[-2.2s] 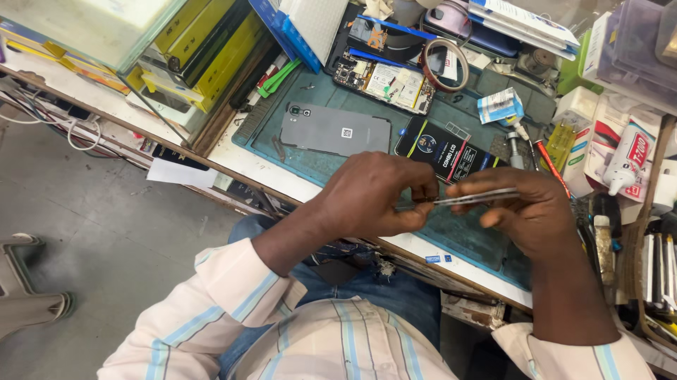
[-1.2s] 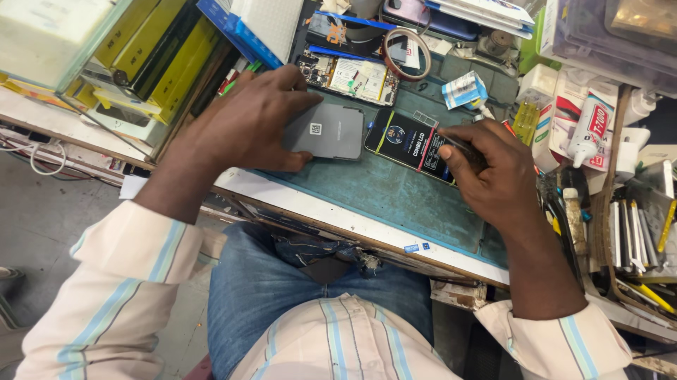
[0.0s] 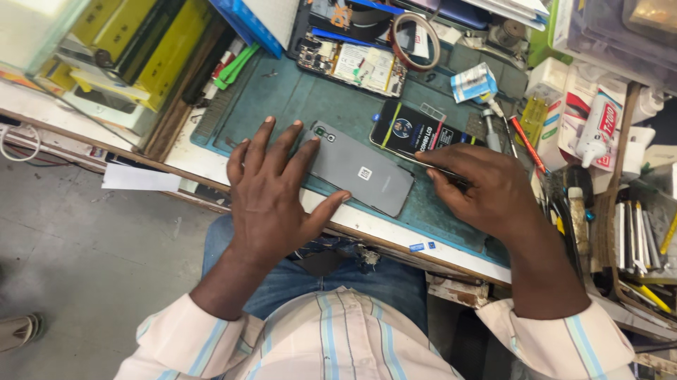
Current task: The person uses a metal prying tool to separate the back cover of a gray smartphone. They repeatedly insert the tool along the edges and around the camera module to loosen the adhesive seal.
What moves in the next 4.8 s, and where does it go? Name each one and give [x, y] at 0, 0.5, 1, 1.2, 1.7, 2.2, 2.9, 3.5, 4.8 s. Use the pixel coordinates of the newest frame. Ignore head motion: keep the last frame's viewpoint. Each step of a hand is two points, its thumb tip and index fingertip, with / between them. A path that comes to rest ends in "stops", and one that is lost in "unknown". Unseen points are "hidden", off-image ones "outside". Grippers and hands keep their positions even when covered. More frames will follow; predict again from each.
gray phone back cover: [355, 169] [377, 182] [353, 186] [349, 185] [362, 181] [362, 181] [362, 181] [362, 181] [376, 181]
metal tweezers (prying tool): [440, 170] [381, 164] [349, 164] [339, 157] [368, 160] [384, 172] [374, 168] [381, 166] [470, 210]
left hand: [343, 194]/[310, 142] [345, 207]/[330, 177] [339, 204]/[324, 182] [337, 203]/[323, 182] [325, 159]/[324, 146] [335, 142]/[329, 143] [337, 112]/[329, 109] [264, 131]/[242, 162] [361, 199]/[367, 140]
right hand: [428, 174]/[422, 154] [385, 175]/[374, 156] [357, 185]/[347, 163] [348, 180]/[340, 158] [364, 165]/[363, 145] [379, 175]/[382, 150] [375, 174]/[363, 151] [379, 172]/[368, 147] [458, 209]/[465, 185]

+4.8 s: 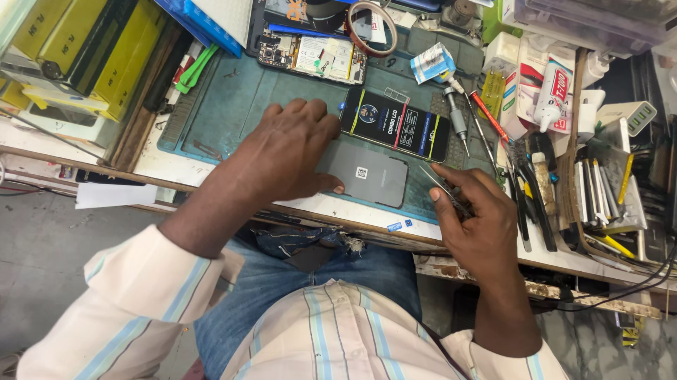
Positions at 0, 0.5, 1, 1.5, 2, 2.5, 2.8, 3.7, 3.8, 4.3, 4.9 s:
gray phone back cover: [351, 171] [360, 135] [302, 222] [313, 208] [346, 164] [329, 166] [329, 186] [330, 192] [332, 191] [329, 194] [322, 192]
metal tweezers (prying tool): [444, 190] [469, 193] [376, 222] [352, 193] [389, 144] [375, 143] [373, 165] [327, 161] [327, 160] [315, 156] [329, 158]
left hand: [337, 191]/[336, 131] [337, 154]/[330, 141] [306, 232]/[312, 213] [308, 221]/[321, 214] [310, 230]/[315, 208] [314, 241]/[304, 216] [326, 244]/[312, 199] [330, 238]/[323, 185] [330, 239]/[323, 185] [334, 240]/[323, 185] [301, 143]/[294, 140]
right hand: [433, 190]/[437, 165] [442, 185]/[447, 166] [336, 231]/[337, 206] [344, 205]/[338, 176] [376, 163]/[374, 146] [359, 161]/[356, 141] [357, 178]/[354, 164] [339, 173]/[325, 156] [337, 171]/[324, 156] [329, 167]/[315, 152] [332, 163]/[321, 149]

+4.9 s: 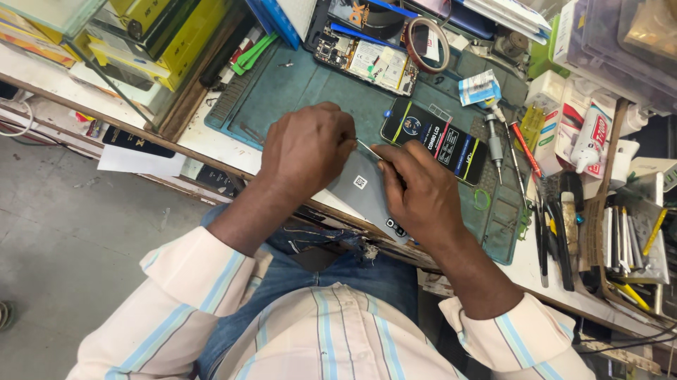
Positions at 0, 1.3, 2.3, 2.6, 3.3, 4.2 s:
metal tweezers (prying tool): [381, 159] [373, 159] [375, 159] [377, 159] [376, 160] [361, 150]
left hand: [353, 141]/[347, 137] [329, 143]/[324, 134] [341, 145]/[340, 135] [349, 139]/[347, 138] [311, 126]/[294, 126] [327, 155]/[325, 146]

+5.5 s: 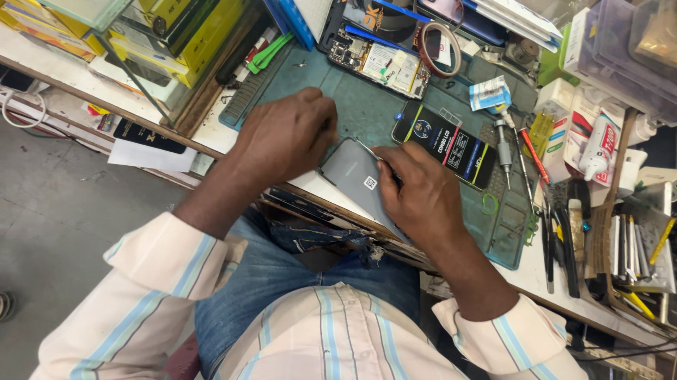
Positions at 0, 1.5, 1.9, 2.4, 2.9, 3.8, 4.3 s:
metal tweezers (prying tool): [381, 161] [378, 151] [380, 151] [377, 154] [378, 152] [342, 180] [377, 171]
left hand: [330, 130]/[323, 126] [351, 128]/[345, 127] [318, 102]/[316, 106] [348, 139]/[346, 130] [339, 124]/[340, 120] [321, 184]/[305, 180] [243, 289]/[206, 266]
right hand: [380, 164]/[376, 152] [375, 155]/[375, 142] [376, 153]/[377, 143] [375, 157]/[374, 147] [376, 156]/[377, 144] [359, 194]/[343, 177] [386, 181]/[375, 166]

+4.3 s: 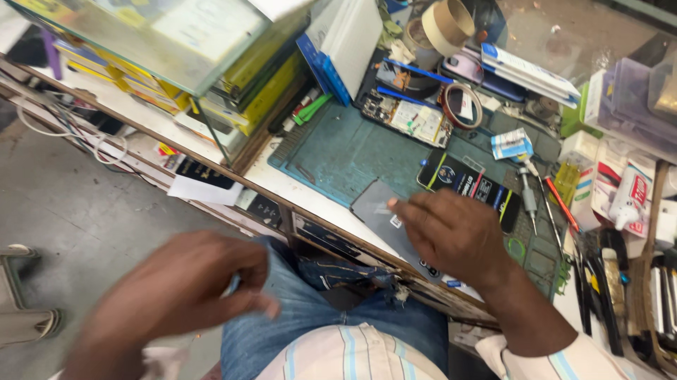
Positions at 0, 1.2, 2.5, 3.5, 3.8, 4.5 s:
gray phone back cover: [398, 228] [389, 208] [383, 200] stops
metal tweezers (prying tool): [395, 208] [393, 218] [373, 211] [390, 216] [392, 221] [388, 225]
left hand: [274, 308]/[242, 287] [373, 227]/[354, 181] [376, 232]/[352, 189] [354, 189]/[352, 192] [351, 172]/[348, 175] [359, 160]/[351, 164]
right hand: [403, 217]/[393, 204] [397, 223]/[388, 205] [382, 224]/[377, 207] [389, 222]/[385, 206] [381, 227]/[384, 209] [381, 232]/[383, 214]

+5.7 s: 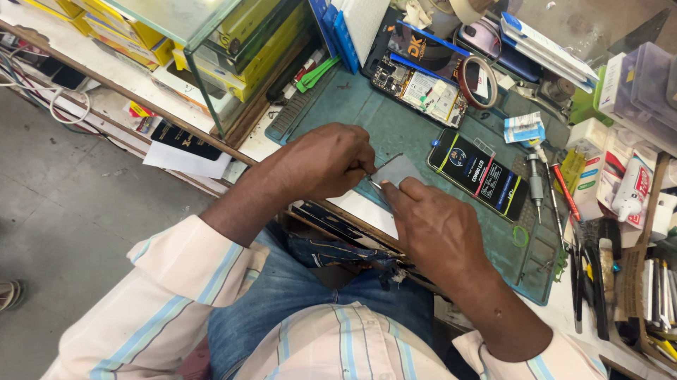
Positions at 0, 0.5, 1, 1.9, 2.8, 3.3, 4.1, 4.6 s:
gray phone back cover: [402, 177] [402, 177] [402, 177] [402, 177] [402, 177] [402, 177] [402, 177] [418, 198]
metal tweezers (prying tool): [379, 187] [382, 190] [385, 190] [394, 202] [421, 205] [496, 216] [464, 225] [471, 212]
left hand: [358, 173]/[364, 173] [358, 174]/[363, 176] [363, 177]/[365, 176] [371, 177]/[369, 177] [371, 156]/[358, 162] [241, 237]/[246, 230] [162, 239]/[171, 209] [162, 230]/[176, 214]
right hand: [398, 207]/[387, 185] [396, 206]/[386, 188] [399, 207]/[389, 191] [401, 213]/[399, 199] [413, 211]/[411, 197] [483, 222]/[486, 208] [426, 263]/[457, 214] [443, 238]/[451, 197]

